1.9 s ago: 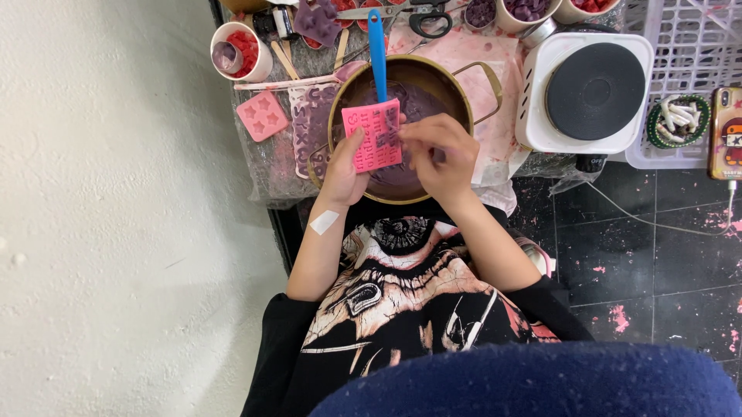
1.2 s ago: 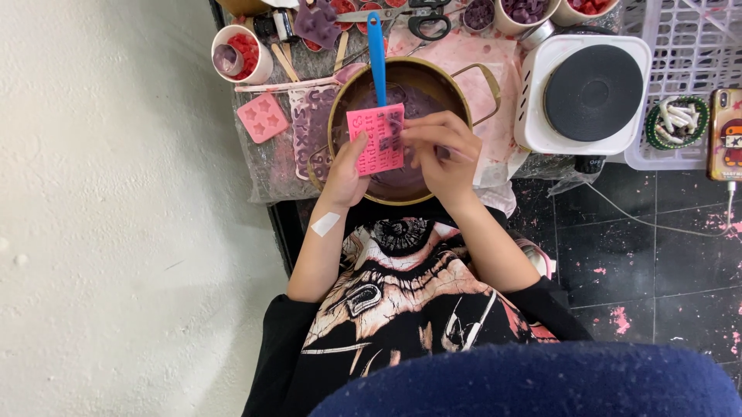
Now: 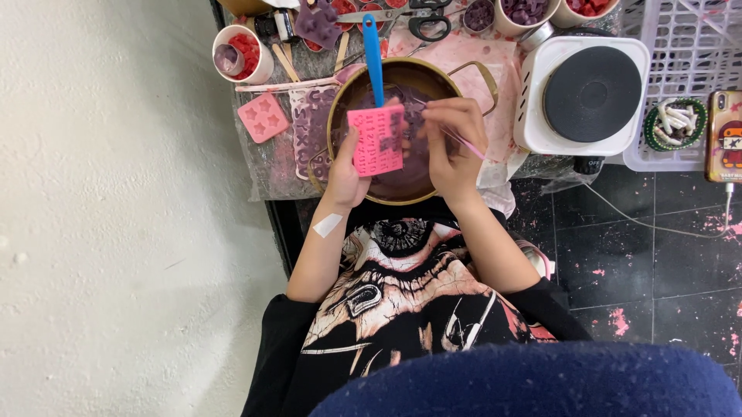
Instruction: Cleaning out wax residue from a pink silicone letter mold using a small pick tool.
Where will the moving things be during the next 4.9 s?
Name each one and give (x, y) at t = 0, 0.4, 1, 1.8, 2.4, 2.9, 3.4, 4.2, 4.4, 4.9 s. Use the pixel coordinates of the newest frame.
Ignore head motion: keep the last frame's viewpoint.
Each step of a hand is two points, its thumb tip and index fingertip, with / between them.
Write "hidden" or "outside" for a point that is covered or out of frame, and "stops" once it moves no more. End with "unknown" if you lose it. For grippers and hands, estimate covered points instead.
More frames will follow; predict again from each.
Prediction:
pink silicone letter mold: (377, 140) (369, 136) (368, 137) (359, 130) (355, 131) (361, 133) (362, 132) (298, 118) stops
thin pink pick tool: (454, 136) (438, 132) (439, 132) (423, 157) (422, 159) (431, 147) (444, 127) (466, 115) (464, 117) (475, 113)
left hand: (354, 123)/(393, 104) (345, 121)/(383, 101) (360, 134)/(376, 108) (347, 132)/(369, 100) (351, 130)/(355, 98) (355, 130)/(359, 98) (358, 130)/(364, 94) (301, 114)/(264, 75) (363, 128)/(362, 103) (393, 136)/(393, 126)
right hand: (430, 119)/(428, 112) (429, 127)/(413, 107) (421, 126)/(416, 125) (395, 150)/(394, 145) (391, 150)/(390, 143) (405, 141)/(404, 139) (421, 126)/(424, 120) (452, 116)/(460, 106) (448, 120)/(455, 110) (466, 108)/(462, 101)

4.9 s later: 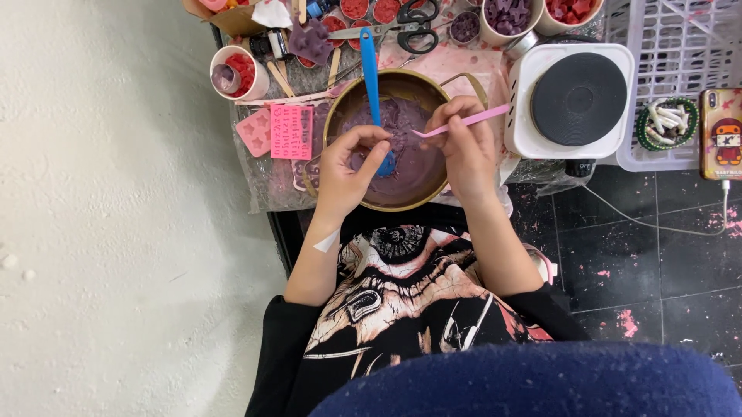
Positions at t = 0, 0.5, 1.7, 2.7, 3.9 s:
thin pink pick tool: (464, 122) (436, 133) (435, 132) (485, 81) (415, 94)
left hand: (385, 145)/(385, 136) (389, 145)/(386, 138) (396, 147)/(393, 137) (366, 139)/(369, 131) (294, 133)/(278, 126)
right hand: (454, 117)/(450, 110) (402, 147)/(403, 141) (406, 143)/(411, 142) (452, 85)/(454, 82) (412, 98)/(394, 109)

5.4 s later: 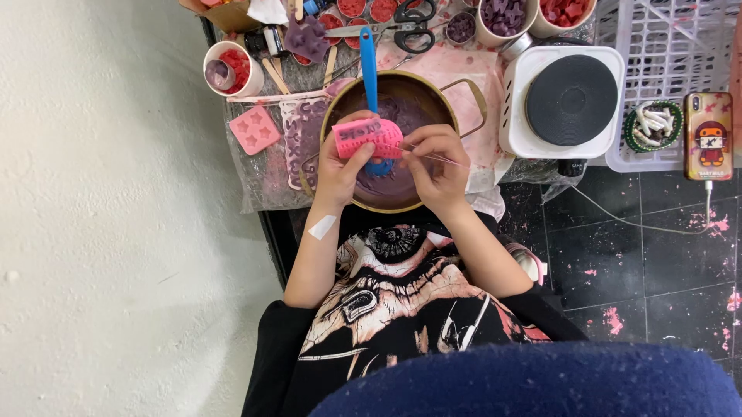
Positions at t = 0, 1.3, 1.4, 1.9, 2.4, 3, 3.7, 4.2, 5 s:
thin pink pick tool: (436, 158) (431, 171) (431, 168) (445, 153) (443, 144) (442, 141) (442, 136) (442, 129) (448, 140)
left hand: (372, 144)/(368, 117) (379, 151)/(376, 129) (380, 151)/(377, 129) (372, 148)/(371, 125) (380, 157)/(380, 133) (379, 157)/(381, 133) (372, 153)/(378, 131) (371, 151)/(378, 129) (369, 151)/(375, 125)
right hand: (407, 151)/(417, 148) (401, 152)/(402, 157) (405, 152)/(405, 157) (411, 148)/(416, 152) (421, 140)/(422, 144) (420, 138)/(425, 134) (418, 136)/(428, 131) (416, 132)/(426, 122) (422, 132)/(427, 129)

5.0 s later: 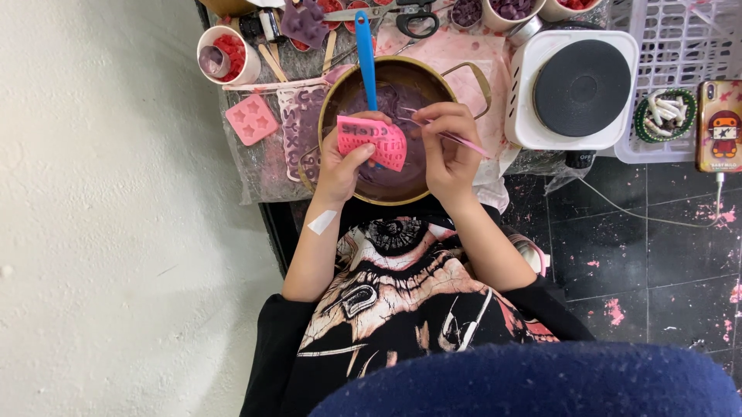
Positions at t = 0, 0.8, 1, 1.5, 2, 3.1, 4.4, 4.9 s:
pink silicone letter mold: (373, 141) (372, 142) (374, 141) (373, 143) (379, 148) (368, 156) stops
thin pink pick tool: (452, 134) (441, 125) (443, 129) (448, 145) (446, 148) (446, 129) (456, 130) (429, 152)
left hand: (370, 145)/(377, 118) (370, 146)/(376, 119) (372, 143)/(376, 118) (376, 143)/(372, 122) (382, 152)/(381, 130) (389, 149)/(390, 137) (398, 155)/(390, 148) (386, 144)/(384, 139)
right hand: (425, 126)/(430, 123) (424, 118)/(417, 112) (434, 127)/(440, 113) (418, 138)/(428, 134) (428, 135)/(430, 137) (431, 131)/(436, 125) (437, 128)/(445, 126) (391, 155)/(394, 134)

